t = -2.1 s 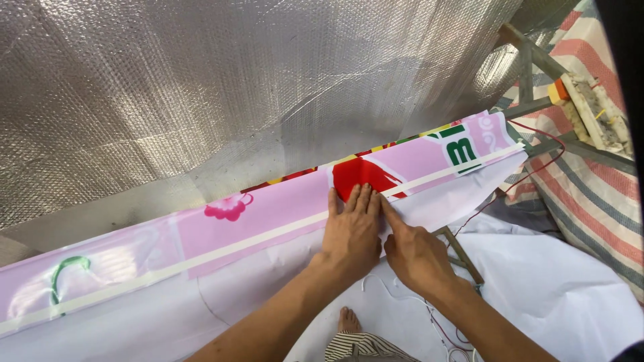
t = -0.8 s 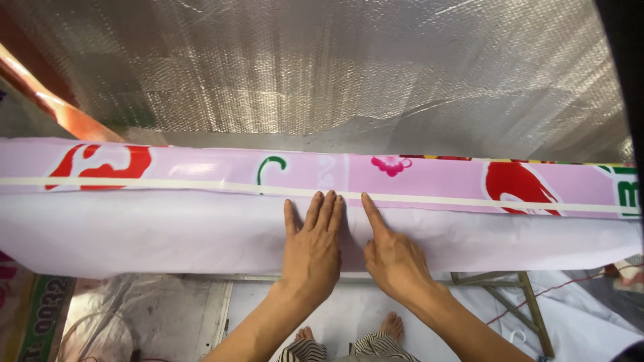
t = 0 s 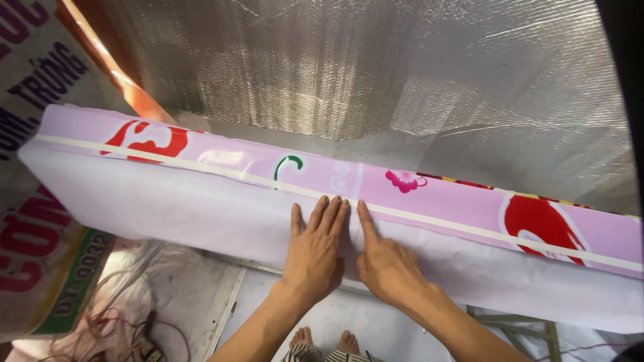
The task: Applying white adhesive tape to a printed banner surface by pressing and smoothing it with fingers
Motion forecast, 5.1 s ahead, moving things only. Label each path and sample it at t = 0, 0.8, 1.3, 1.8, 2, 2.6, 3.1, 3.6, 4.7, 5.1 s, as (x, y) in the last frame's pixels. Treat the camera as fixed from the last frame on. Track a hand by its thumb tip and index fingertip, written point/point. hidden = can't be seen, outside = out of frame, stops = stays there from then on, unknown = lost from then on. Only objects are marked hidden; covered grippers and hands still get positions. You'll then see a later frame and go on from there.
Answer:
left hand: (338, 258)/(346, 203) (163, 178)/(161, 145) (135, 189)/(131, 145) (149, 206)/(141, 152) (151, 216)/(144, 153) (147, 218)/(148, 152) (136, 199)/(131, 147) (85, 195)/(76, 142) (54, 189)/(53, 137) (45, 184)/(43, 133)
right hand: (365, 259)/(364, 203) (226, 223)/(239, 175) (114, 212)/(144, 169) (118, 243)/(153, 200) (114, 263)/(147, 219) (122, 264)/(156, 220) (77, 208)/(111, 160) (61, 189)/(97, 150) (61, 190)/(94, 148) (25, 179)/(61, 137)

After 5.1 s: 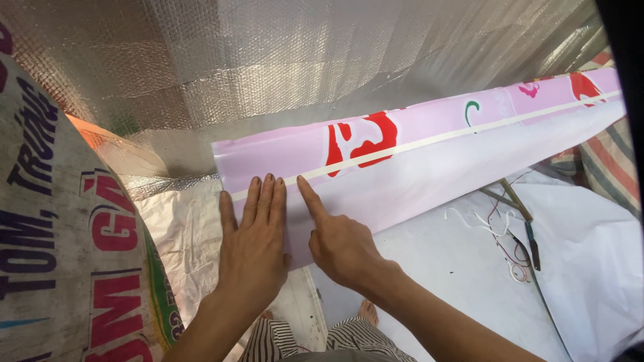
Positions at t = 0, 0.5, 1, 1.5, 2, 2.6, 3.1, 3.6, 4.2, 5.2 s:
thin tape roll: hidden hidden hidden hidden hidden hidden (188, 235) (185, 224) (196, 231) (203, 232)
left hand: (274, 248)/(278, 183) (254, 263)/(235, 189) (253, 261)/(243, 195) (256, 262)/(242, 194) (260, 263)/(236, 194) (218, 208)/(219, 199) (230, 200)/(210, 211) (226, 199)/(212, 209) (224, 200)/(214, 214) (231, 198)/(215, 204)
right hand: (323, 236)/(304, 176) (317, 240)/(301, 179) (285, 242)/(262, 185) (316, 229)/(287, 177) (300, 235)/(274, 181) (271, 260)/(250, 203) (270, 267)/(249, 207) (276, 261)/(250, 205) (274, 262)/(249, 203) (269, 262)/(256, 202)

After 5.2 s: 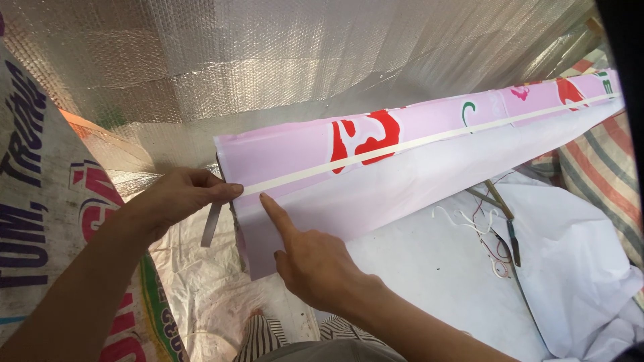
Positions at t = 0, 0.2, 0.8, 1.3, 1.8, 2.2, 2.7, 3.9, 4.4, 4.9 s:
white adhesive tape strip: (431, 138) (433, 138) (435, 137) (440, 135) (441, 135) (446, 136) (428, 130) stops
thin tape roll: (211, 224) (218, 221) (226, 219) (230, 220) (231, 219) (233, 217) hidden hidden hidden hidden
left hand: (240, 191)/(224, 196) (242, 191)/(222, 193) (232, 191)/(215, 178) (240, 192)/(211, 181) (242, 186)/(211, 171) (246, 176)/(211, 161) (342, 241)/(329, 185) unknown
right hand: (282, 254)/(268, 195) (284, 256)/(268, 197) (304, 268)/(292, 211) (314, 268)/(302, 212) (320, 260)/(309, 208) (352, 246)/(344, 198) (393, 270)/(376, 237) (609, 256)/(585, 247) (613, 163)/(589, 161) (608, 120)/(588, 121)

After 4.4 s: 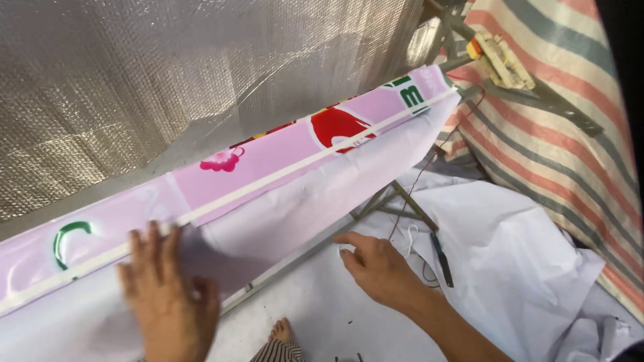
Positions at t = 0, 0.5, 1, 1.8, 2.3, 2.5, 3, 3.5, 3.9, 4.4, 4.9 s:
white adhesive tape strip: (236, 195) (236, 195) (236, 195) (236, 195) (236, 195) (236, 195) (328, 152) (332, 149) (337, 148) (340, 147) (328, 155)
left hand: (198, 285)/(170, 227) (289, 237)/(266, 183) (359, 197)/(336, 148) (348, 202)/(333, 151) (357, 202)/(339, 149) (360, 201)/(339, 149) (383, 156)/(369, 131) (468, 116)/(461, 92) (470, 124)/(457, 93) (466, 131)/(458, 95) (460, 123)/(459, 94)
right hand: (349, 256)/(333, 248) (354, 176)/(336, 178) (407, 157)/(383, 147) (408, 178)/(390, 143) (445, 125)/(433, 116) (470, 95)/(460, 92) (458, 87)/(460, 86) (457, 84)/(458, 84) (460, 84)/(458, 81) (462, 90)/(462, 91) (451, 96)/(454, 97)

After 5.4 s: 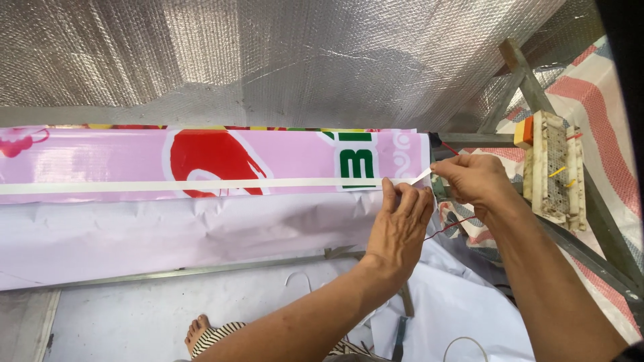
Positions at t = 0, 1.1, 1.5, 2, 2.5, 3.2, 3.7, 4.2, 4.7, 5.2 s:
white adhesive tape strip: (226, 184) (223, 179) (232, 177) (232, 175) (225, 185) (220, 185) (214, 182) (208, 181) stops
left hand: (412, 227)/(428, 190) (418, 227)/(419, 202) (416, 228)/(423, 196) (418, 231)/(424, 196) (424, 241)/(437, 192) (423, 238)/(443, 196) (436, 226)/(454, 184) (357, 198)/(363, 150) (343, 172)/(357, 136) (334, 173)/(355, 142)
right hand: (431, 164)/(439, 170) (422, 131)/(436, 137) (457, 116)/(471, 123) (450, 143)/(457, 149) (447, 161)/(454, 172) (430, 170)/(445, 177) (440, 173)/(444, 176) (445, 162)/(456, 168) (432, 173)/(442, 180) (434, 174)/(442, 178)

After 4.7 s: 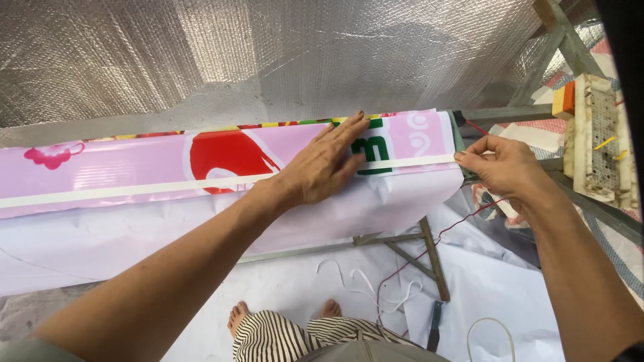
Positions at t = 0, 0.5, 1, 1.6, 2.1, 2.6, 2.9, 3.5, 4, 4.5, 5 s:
left hand: (357, 161)/(370, 122) (349, 163)/(369, 130) (345, 166)/(387, 162) (351, 171)/(390, 166) (348, 165)/(372, 110) (347, 163)/(363, 110) (354, 166)/(364, 115) (354, 164)/(363, 117) (397, 215)/(370, 169) (305, 221)/(274, 179) (212, 218)/(171, 187)
right hand: (456, 155)/(468, 162) (458, 156)/(467, 160) (485, 146)/(492, 151) (445, 217)/(437, 160) (404, 227)/(382, 170) (421, 213)/(415, 155) (423, 215)/(411, 159) (452, 215)/(449, 157) (447, 221)/(449, 157) stops

